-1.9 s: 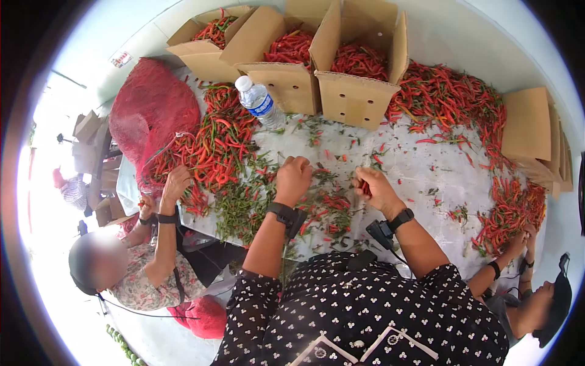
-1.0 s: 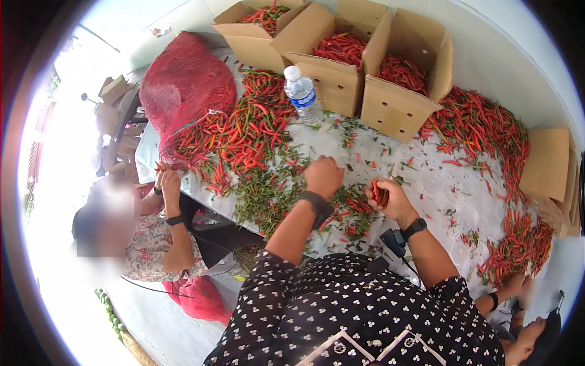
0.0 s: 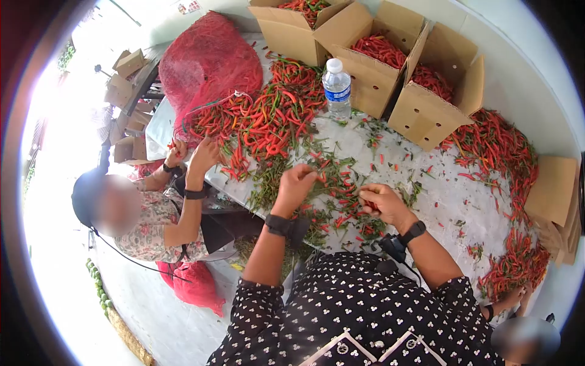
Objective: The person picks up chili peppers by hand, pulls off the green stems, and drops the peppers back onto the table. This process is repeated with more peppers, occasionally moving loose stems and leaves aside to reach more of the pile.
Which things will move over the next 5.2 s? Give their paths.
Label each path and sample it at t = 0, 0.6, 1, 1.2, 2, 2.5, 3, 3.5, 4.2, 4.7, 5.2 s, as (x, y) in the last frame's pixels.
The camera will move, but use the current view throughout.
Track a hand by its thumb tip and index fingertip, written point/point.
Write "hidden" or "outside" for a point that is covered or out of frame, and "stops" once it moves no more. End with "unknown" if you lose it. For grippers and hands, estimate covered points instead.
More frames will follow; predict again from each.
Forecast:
handful of small red chili peppers: (368, 203) (360, 197) (387, 37) (425, 51) hidden hidden hidden hidden hidden hidden hidden
heap of green stems and leaves: (268, 183) (268, 183) (268, 183) (268, 183) (306, 197) (325, 196) (294, 229) (260, 250) hidden hidden hidden
left hand: (312, 175)/(311, 173) (344, 193)/(346, 198) (292, 178)/(295, 177) (264, 179)/(265, 175) (294, 227)/(271, 200) (310, 197)/(290, 165) (282, 239)/(285, 220) (336, 245)/(341, 223) (326, 159)/(321, 151) (317, 181)/(315, 162) (290, 230)/(287, 209)
right hand: (361, 192)/(358, 193) (349, 202)/(348, 203) (381, 29)/(378, 31) (419, 29)/(408, 36) (385, 227)/(386, 198) (362, 176)/(362, 151) (306, 223)/(301, 210) (352, 236)/(349, 224) (383, 203)/(385, 187) (406, 176)/(411, 165) (451, 210)/(456, 205)

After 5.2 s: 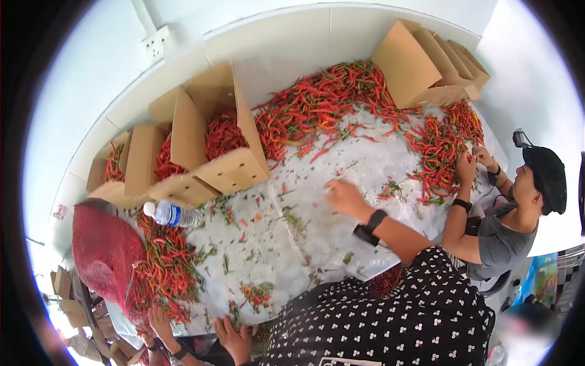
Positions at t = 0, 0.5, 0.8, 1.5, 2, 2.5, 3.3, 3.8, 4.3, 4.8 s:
pile of red chili peppers with stems: (437, 154) (437, 154) (433, 156) (392, 167) (271, 219) (260, 225) (263, 233) (258, 233) (250, 238) (229, 262)
left hand: (242, 325)/(225, 315) (260, 280)/(249, 268) (264, 270)/(253, 261) (258, 272)/(248, 261) (293, 260)/(268, 232) (265, 261)/(265, 251) (249, 287)/(242, 274) (248, 286)/(243, 270) (255, 284)/(243, 271) (265, 304)/(237, 290)
right hand: (325, 198)/(328, 188) (353, 113)/(365, 100) (440, 139)/(460, 139) (382, 160)/(397, 145) (292, 194)/(294, 173) (269, 226)/(266, 210) (438, 172)/(450, 169) (433, 153)/(445, 154) (319, 205)/(324, 179) (345, 258)/(335, 222)

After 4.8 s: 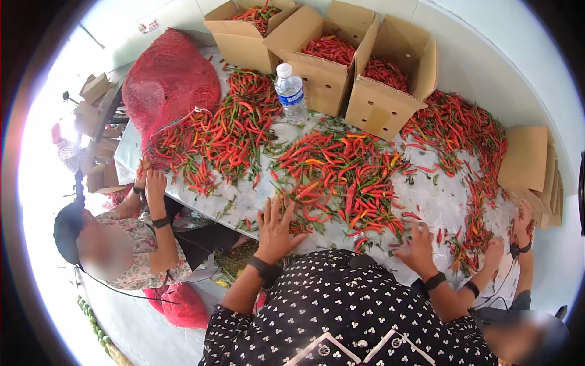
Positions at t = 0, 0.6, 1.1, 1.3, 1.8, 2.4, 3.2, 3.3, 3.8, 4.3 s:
pile of red chili peppers with stems: (338, 176) (338, 176) (321, 176) (327, 171) stops
bunch of yellow, orange and red chili peppers: hidden hidden hidden hidden hidden hidden (348, 211) (365, 173) (351, 141) (358, 143)
left hand: (304, 236)/(294, 204) (262, 225)/(251, 208) (254, 211)/(255, 207) (258, 222)/(257, 210) (333, 229)/(336, 222) (315, 219)/(317, 214) (323, 228)/(322, 227) (295, 211)/(295, 207) (306, 189)/(305, 185) (323, 180)/(322, 174)
right hand: (397, 251)/(415, 218) (374, 201)/(378, 181) (355, 213)/(352, 192) (385, 213)/(391, 192) (379, 217)/(378, 205) (392, 175)/(391, 170) (348, 214)/(342, 214) (365, 176)/(359, 175) (352, 143)/(351, 139) (348, 153)/(350, 146)

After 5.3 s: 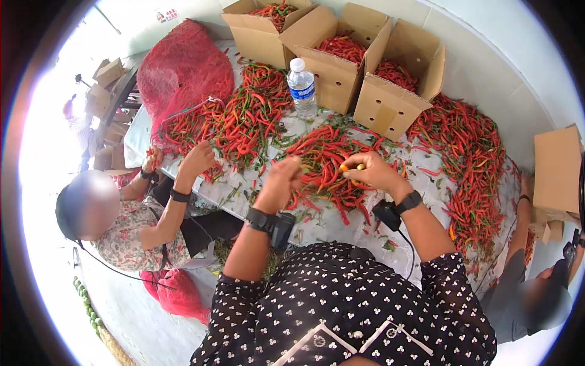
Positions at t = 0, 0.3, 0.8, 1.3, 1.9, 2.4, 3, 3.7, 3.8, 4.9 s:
yellow-orange chili pepper: (345, 168) (395, 94) (427, 49) hidden hidden hidden hidden hidden hidden hidden
bunch of yellow, orange and red chili peppers: (360, 167) (418, 98) (452, 61) (342, 156) (342, 168) (360, 176) (345, 182) (332, 193) (337, 185) (338, 179)
left hand: (295, 158)/(300, 169) (284, 171)/(281, 172) (296, 168)/(293, 157) (290, 176)/(290, 172) (322, 188)/(320, 190) (313, 182)/(318, 175) (318, 176)/(318, 170) (310, 178)/(313, 169) (317, 181)/(322, 172) (332, 191)/(333, 187)
right hand: (345, 177)/(342, 171) (392, 91)/(388, 86) (430, 44)/(423, 39) (327, 160)/(322, 157) (334, 168)/(329, 169) (361, 160)/(357, 166) (340, 188)/(341, 178) (340, 197)/(335, 193) (338, 192)/(334, 186) (334, 185)/(336, 180)

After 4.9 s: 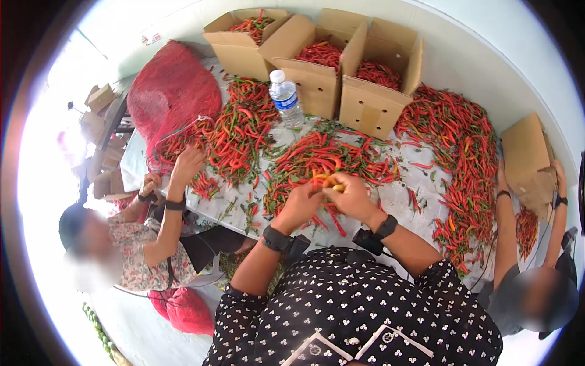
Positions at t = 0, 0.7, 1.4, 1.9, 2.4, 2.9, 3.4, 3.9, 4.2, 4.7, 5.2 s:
bunch of yellow, orange and red chili peppers: (329, 183) (415, 294) (366, 174) (393, 162) (358, 168) (328, 171) (339, 170) (333, 177) (327, 173) (342, 170) (374, 136)
left hand: (324, 196)/(325, 192) (318, 204)/(322, 204) (297, 185)/(299, 184) (333, 174)/(326, 172) (317, 172)/(320, 171) (308, 182)/(313, 187) (291, 191)/(289, 183) (290, 203)/(289, 199) (318, 192)/(313, 190) (321, 184)/(328, 185) (262, 210)/(262, 205)
right hand: (325, 190)/(326, 184) (411, 302)/(412, 298) (357, 183)/(356, 184) (391, 167)/(399, 167) (363, 166)/(356, 166) (322, 180)/(318, 169) (339, 166)/(336, 170) (336, 171)/(324, 169) (323, 179)/(317, 172) (344, 163)/(337, 160) (382, 130)/(368, 123)

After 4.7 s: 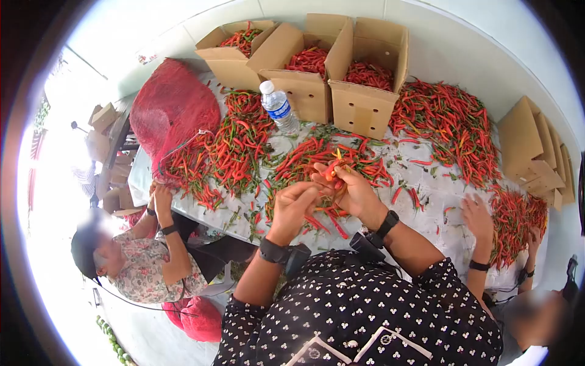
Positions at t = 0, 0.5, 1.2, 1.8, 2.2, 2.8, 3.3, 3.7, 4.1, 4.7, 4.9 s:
bunch of yellow, orange and red chili peppers: (335, 174) (362, 138) hidden hidden hidden hidden hidden hidden hidden hidden hidden
bunch of red and orange-red chili peppers: hidden hidden (307, 190) (297, 194) (297, 202) (342, 211) (313, 204) (318, 203) (356, 215) (328, 215) (312, 208)
left hand: (314, 189)/(321, 190) (263, 218)/(263, 214) (271, 208)/(270, 198) (289, 199)/(289, 201) (287, 200)/(283, 203) (292, 209)/(294, 204) (308, 215)/(305, 219) (319, 232)/(316, 232) (254, 230)/(251, 223) (265, 207)/(259, 210) (266, 204)/(263, 202)
right hand: (337, 167)/(330, 165) (369, 131)/(355, 125) (310, 193)/(309, 187) (307, 195)/(307, 187) (298, 203)/(305, 203) (328, 193)/(334, 193) (307, 195)/(306, 195) (313, 189)/(311, 196) (348, 206)/(345, 211) (320, 202)/(319, 210) (305, 196)/(303, 203)

